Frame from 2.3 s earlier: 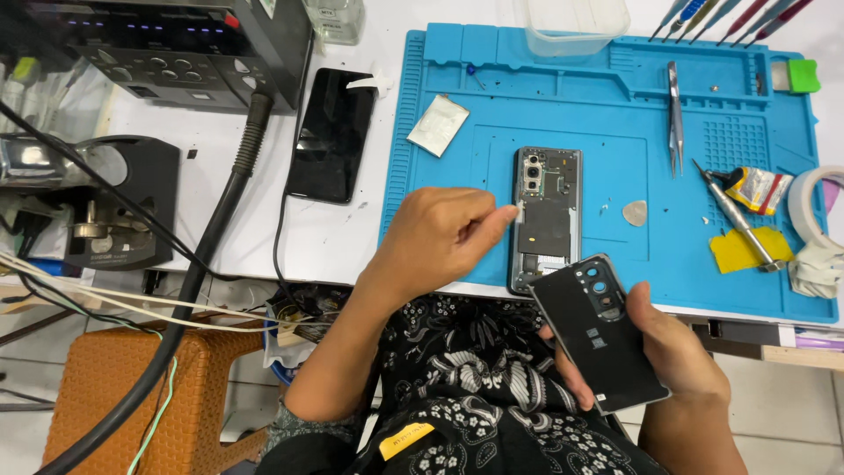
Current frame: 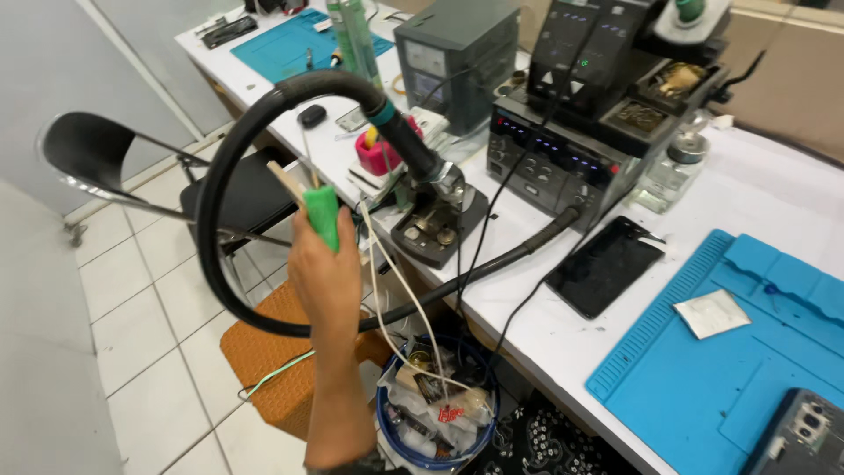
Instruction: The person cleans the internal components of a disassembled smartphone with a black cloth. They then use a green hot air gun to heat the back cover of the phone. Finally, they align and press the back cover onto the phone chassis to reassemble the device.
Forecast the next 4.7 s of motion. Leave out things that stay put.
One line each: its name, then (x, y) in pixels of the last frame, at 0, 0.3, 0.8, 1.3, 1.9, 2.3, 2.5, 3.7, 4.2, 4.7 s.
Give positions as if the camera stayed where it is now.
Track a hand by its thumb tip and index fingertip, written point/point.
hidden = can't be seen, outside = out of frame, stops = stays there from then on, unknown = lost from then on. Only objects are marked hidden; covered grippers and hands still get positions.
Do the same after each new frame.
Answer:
dark phone back cover: hidden hidden outside outside outside outside (807, 441) (750, 314) (759, 316) (748, 323)
green electric tool with thin metal rod: (322, 215) (381, 304) (838, 424) outside outside outside outside outside outside outside
left hand: (345, 221)/(319, 220) (389, 299)/(407, 295) outside outside (770, 469)/(776, 439) outside outside (718, 320)/(832, 373) (725, 323)/(841, 378) (764, 347)/(831, 383)
right hand: outside outside outside outside/(833, 467) outside outside outside outside outside outside

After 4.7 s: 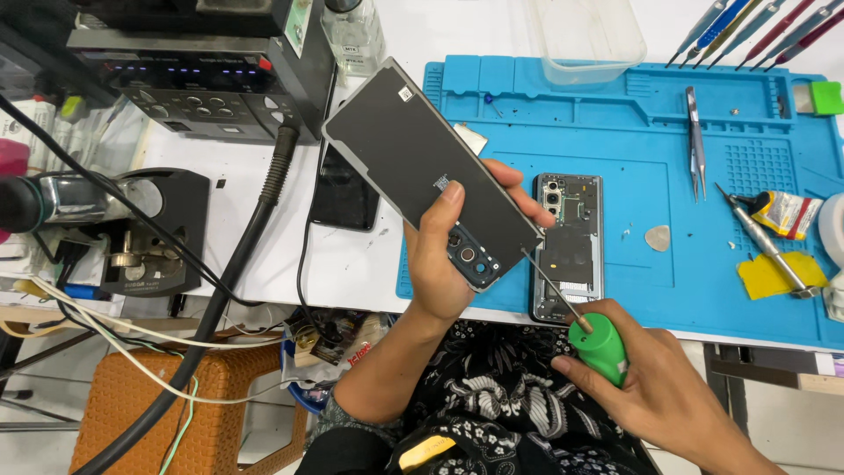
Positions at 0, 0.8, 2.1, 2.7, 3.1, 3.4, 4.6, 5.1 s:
dark phone back cover: (433, 174) (451, 175) (485, 201) (502, 225) (504, 237) (506, 247) (505, 291) (493, 305)
green electric tool with thin metal rod: (600, 347) (625, 355) (629, 356) (634, 350) (637, 345) (643, 340) (667, 322) (685, 322)
left hand: (453, 193)/(517, 188) (475, 198)/(509, 167) (501, 231)/(506, 206) (503, 242)/(493, 260) (504, 255)/(484, 276) (506, 266)/(488, 283) (504, 314)/(464, 321) (489, 325)/(467, 334)
right hand: (557, 369)/(571, 339) (587, 382)/(598, 345) (596, 384)/(600, 342) (599, 378)/(604, 339) (601, 373)/(605, 333) (605, 367)/(611, 328) (628, 350)/(639, 312) (638, 347)/(647, 312)

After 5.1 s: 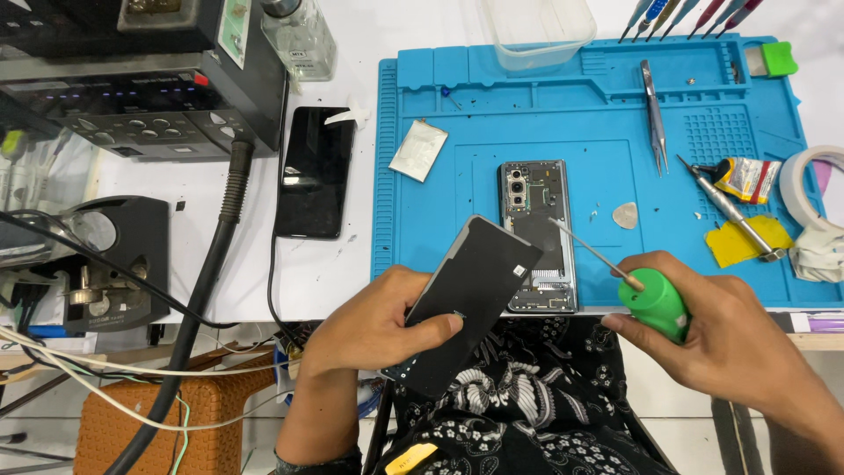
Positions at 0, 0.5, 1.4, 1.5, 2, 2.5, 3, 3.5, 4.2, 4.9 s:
dark phone back cover: (462, 306) (505, 302) (421, 181) (418, 182) (407, 175) (409, 183) (435, 195) (448, 212) (461, 231) (464, 242)
green electric tool with thin metal rod: (654, 302) (626, 271) (583, 346) (559, 362) (557, 355) (576, 343) (595, 346) (602, 345) stops
left hand: (459, 328)/(437, 339) (483, 286)/(493, 288) (403, 188)/(503, 179) (373, 197)/(498, 191) (364, 202)/(494, 190) (364, 207)/(498, 206) (400, 180)/(504, 241) (472, 220)/(489, 231) (484, 239)/(482, 261) (487, 251)/(435, 274)
right hand: (611, 331)/(618, 295) (574, 293)/(588, 269) (543, 368)/(539, 297) (527, 393)/(519, 318) (524, 383)/(515, 320) (541, 370)/(533, 307) (563, 377)/(550, 318) (570, 375)/(554, 318) stops

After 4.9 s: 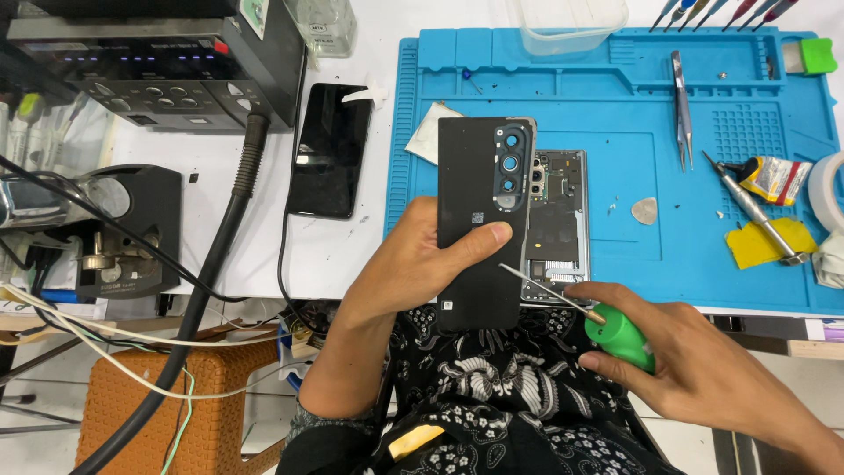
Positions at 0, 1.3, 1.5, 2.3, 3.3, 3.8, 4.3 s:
dark phone back cover: (483, 223) (497, 269) (497, 277) (496, 292) (527, 266) (466, 219) (406, 176)
green electric tool with thin metal rod: (617, 335) (639, 314) (645, 309) (651, 304) (678, 259) (617, 281) (568, 346)
left hand: (506, 233)/(451, 254) (518, 282)/(473, 293) (518, 289)/(477, 301) (518, 312)/(483, 320) (477, 217)/(510, 243) (498, 219)/(505, 133) (379, 180)/(466, 159)
right hand: (583, 367)/(565, 306) (599, 345)/(589, 279) (603, 340)/(593, 270) (608, 335)/(598, 262) (632, 256)/(640, 244) (570, 276)/(585, 268) (537, 377)/(528, 308)

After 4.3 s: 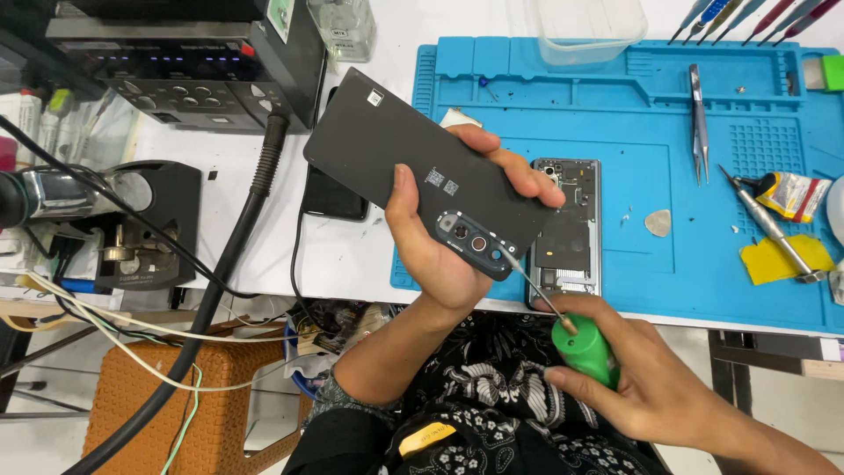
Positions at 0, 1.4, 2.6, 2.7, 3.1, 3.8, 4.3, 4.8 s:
dark phone back cover: (433, 174) (426, 184) (438, 196) (453, 198) (530, 234) (598, 255) (483, 190) (493, 224)
green electric tool with thin metal rod: (583, 351) (599, 342) (643, 332) (656, 328) (713, 313) (752, 267) (763, 283) (671, 326)
left hand: (406, 177)/(493, 159) (409, 190)/(499, 186) (452, 182)/(517, 212) (473, 194)/(521, 191) (535, 261)/(539, 232) (559, 301)/(557, 246) (454, 157)/(437, 123) (487, 181)/(461, 139)
right hand: (551, 381)/(544, 312) (566, 371)/(553, 300) (604, 360)/(588, 286) (616, 359)/(608, 278) (644, 316)/(658, 262) (693, 257)/(717, 249) (727, 267)/(734, 254) (637, 320)/(621, 277)

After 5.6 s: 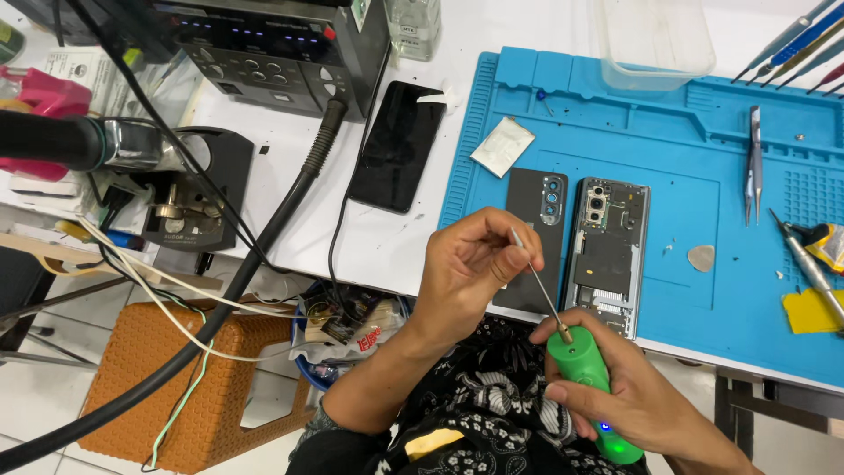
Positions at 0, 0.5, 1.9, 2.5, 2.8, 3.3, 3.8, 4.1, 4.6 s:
dark phone back cover: (533, 240) (533, 240) (533, 240) (533, 240) (533, 240) (540, 230) (609, 279) (584, 277) (567, 238)
green electric tool with thin metal rod: (584, 380) (581, 389) (766, 304) (761, 279) (788, 284) stops
left hand: (530, 257)/(527, 263) (513, 260)/(515, 264) (532, 258)/(535, 228) (526, 226)/(529, 195) (564, 267)/(571, 173) (568, 217)/(570, 162) (636, 217)/(622, 204) (603, 213)/(593, 159) (550, 253)/(546, 228)
right hand: (547, 391)/(537, 348) (545, 406)/(532, 365) (727, 298)/(776, 223) (724, 290)/(770, 253) (700, 324)/(722, 293) (689, 328)/(704, 300) (689, 323)/(610, 270) (627, 312)/(611, 271) (679, 301)/(682, 279)

